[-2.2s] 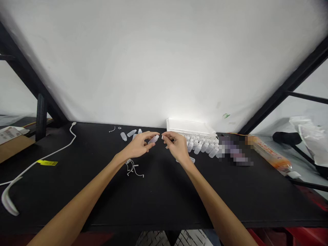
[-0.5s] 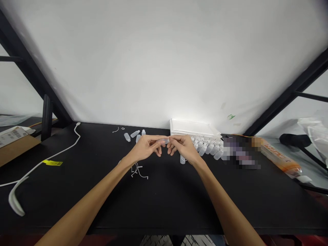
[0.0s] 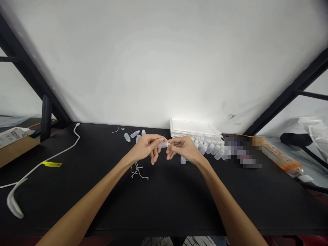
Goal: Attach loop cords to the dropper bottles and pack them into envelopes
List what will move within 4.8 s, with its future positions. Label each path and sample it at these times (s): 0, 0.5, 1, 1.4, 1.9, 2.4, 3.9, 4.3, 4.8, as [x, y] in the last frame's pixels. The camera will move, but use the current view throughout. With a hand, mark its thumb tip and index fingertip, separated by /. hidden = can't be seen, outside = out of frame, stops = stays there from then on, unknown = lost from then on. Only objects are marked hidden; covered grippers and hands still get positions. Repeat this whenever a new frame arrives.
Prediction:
left hand: [166, 139]/[170, 143] [164, 133]/[164, 141] [165, 142]/[170, 138] [165, 142]/[170, 139] [165, 141]/[170, 134] [164, 142]/[170, 136] [164, 143]/[168, 139] stops
right hand: [166, 147]/[164, 149] [164, 144]/[162, 140] [168, 141]/[167, 142] [168, 143]/[165, 143] [167, 142]/[164, 140] [167, 141]/[164, 139] [165, 141]/[165, 141] [166, 141]/[167, 142] [165, 141]/[164, 141]

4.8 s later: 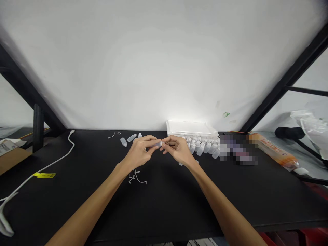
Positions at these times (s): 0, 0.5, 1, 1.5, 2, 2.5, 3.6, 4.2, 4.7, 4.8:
translucent dropper bottle: [158, 144] [157, 142] [155, 136] [136, 128] [143, 135] [146, 138] [154, 143] [149, 143] [152, 146] [152, 145]
white loop cord: [161, 144] [162, 142] [163, 134] [158, 132] [152, 131] [157, 134] hidden [150, 132] [153, 132] [153, 131]
white bottle cap: hidden hidden hidden [147, 150] hidden hidden [159, 140] [154, 141] [158, 145] [158, 145]
left hand: [159, 145]/[164, 142] [159, 144]/[163, 139] [155, 136]/[158, 136] [138, 124]/[141, 123] [148, 130]/[149, 134] [151, 132]/[152, 138] [159, 144]/[158, 140] [153, 133]/[151, 139] [155, 136]/[153, 143] [155, 136]/[152, 142]
right hand: [160, 143]/[160, 144] [161, 141]/[161, 142] [164, 137]/[162, 133] [149, 152]/[145, 149] [152, 154]/[152, 155] [155, 156]/[153, 156] [159, 140]/[158, 138] [154, 141]/[154, 141] [157, 137]/[159, 149] [157, 136]/[157, 142]

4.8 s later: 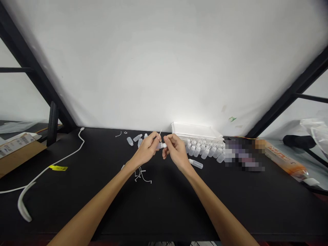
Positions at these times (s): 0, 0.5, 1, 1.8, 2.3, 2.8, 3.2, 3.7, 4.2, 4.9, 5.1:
translucent dropper bottle: [159, 146] [158, 145] [158, 145] [157, 146] [161, 152] [162, 150] [159, 142] [159, 141] [159, 141] [162, 140] [199, 141]
white loop cord: [160, 133] [160, 133] [159, 133] [158, 134] [165, 137] [165, 140] [165, 138] [165, 137] [165, 137] [169, 132] [201, 134]
white bottle cap: [165, 146] [163, 145] [161, 146] [161, 146] [165, 153] [165, 150] [163, 141] [163, 140] [163, 140] [168, 137] [201, 136]
left hand: [162, 137]/[159, 143] [161, 137]/[159, 142] [159, 137]/[157, 142] [159, 137]/[157, 144] [163, 142]/[161, 149] [164, 142]/[158, 150] [163, 137]/[158, 147] [162, 136]/[155, 147] [162, 136]/[157, 146] [158, 133]/[162, 143] [149, 131]/[152, 132]
right hand: [165, 137]/[164, 143] [162, 139]/[164, 152] [161, 141]/[164, 154] [160, 142]/[163, 153] [169, 138]/[167, 134] [168, 139]/[167, 141] [170, 136]/[169, 139] [169, 136]/[169, 140] [170, 135]/[169, 139] [174, 134]/[173, 137] [204, 136]/[203, 139]

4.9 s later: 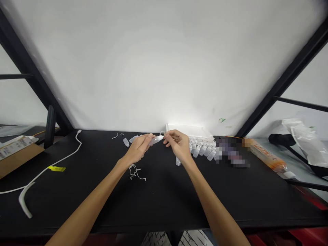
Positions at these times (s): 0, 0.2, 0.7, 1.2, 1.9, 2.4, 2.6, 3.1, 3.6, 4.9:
translucent dropper bottle: [155, 140] [189, 140] [210, 156] hidden hidden hidden hidden hidden hidden hidden
translucent dropper bottle: [126, 142] [126, 142] [126, 142] [126, 142] [125, 145] [127, 137] [136, 139] [153, 148] [152, 147] [160, 155]
white loop cord: [162, 133] [191, 134] hidden hidden hidden hidden hidden hidden hidden hidden
white loop cord: [139, 178] [139, 178] [139, 178] [139, 178] [139, 178] [141, 173] [149, 156] [162, 151] [161, 148] [165, 157]
white bottle cap: [160, 137] [191, 136] hidden hidden hidden hidden hidden hidden hidden hidden
left hand: [151, 134]/[156, 143] [144, 132]/[147, 133] [126, 137]/[134, 136] [122, 144]/[132, 138] [125, 145]/[128, 144] [134, 137]/[134, 135] [143, 140]/[144, 138] [156, 150]/[161, 147] [156, 148]/[159, 143] [161, 154]/[162, 145]
right hand: [166, 134]/[166, 137] [193, 136]/[193, 138] [209, 149]/[206, 151] [202, 142]/[199, 140] [140, 157]/[138, 157] [144, 166]/[143, 169] [149, 154]/[148, 156] [159, 147]/[157, 149] [160, 145]/[158, 146] [161, 153]/[157, 150]

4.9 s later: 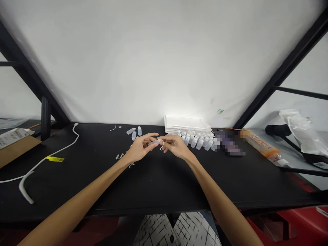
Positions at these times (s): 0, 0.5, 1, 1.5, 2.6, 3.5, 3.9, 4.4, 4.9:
translucent dropper bottle: [156, 142] [157, 142] [155, 145] [153, 147] [151, 146] [153, 148] [154, 140] [145, 129] [134, 129]
white loop cord: [162, 146] [165, 142] [163, 147] [161, 148] [156, 146] hidden hidden hidden hidden
left hand: [159, 144]/[160, 135] [157, 139]/[159, 142] [156, 136]/[152, 148] [155, 137]/[152, 151] [155, 134]/[143, 153] [153, 141]/[146, 150] [153, 137]/[154, 143] [148, 130]/[147, 128] [137, 124]/[141, 117]
right hand: [159, 142]/[155, 140] [159, 145]/[160, 149] [157, 147]/[160, 153] [156, 150]/[157, 157] [156, 149]/[155, 154] [155, 148]/[151, 150] [156, 141]/[155, 139] [163, 134]/[164, 126] [138, 147]/[135, 144]

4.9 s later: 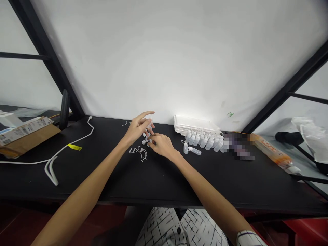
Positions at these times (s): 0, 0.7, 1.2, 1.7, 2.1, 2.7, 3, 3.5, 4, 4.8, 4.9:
translucent dropper bottle: [149, 125] [160, 132] [165, 137] [169, 141] [167, 140] [168, 139] [167, 140] [167, 140] [165, 139] [169, 147] [170, 146]
white loop cord: hidden hidden [163, 131] [168, 135] [165, 133] [166, 132] [167, 132] [168, 131] [168, 131] [172, 140] [173, 139]
white bottle cap: [150, 141] [172, 130] [171, 136] [174, 141] [172, 139] [172, 139] [172, 140] [171, 140] [169, 139] [173, 149] [173, 149]
left hand: [153, 120]/[155, 114] [164, 135]/[162, 130] [168, 139]/[169, 137] [172, 144]/[171, 142] [170, 142]/[170, 141] [170, 142]/[169, 140] [169, 142]/[169, 141] [169, 141]/[170, 140] [167, 141]/[169, 140] [169, 147]/[172, 147] [169, 147]/[173, 147]
right hand: [150, 143]/[147, 140] [170, 130]/[168, 130] [171, 137]/[169, 135] [173, 132]/[181, 147] [171, 135]/[172, 139] [174, 136]/[171, 135] [172, 135]/[175, 147] [171, 136]/[172, 145] [170, 139]/[171, 145] [173, 136]/[173, 138] [174, 136]/[175, 139]

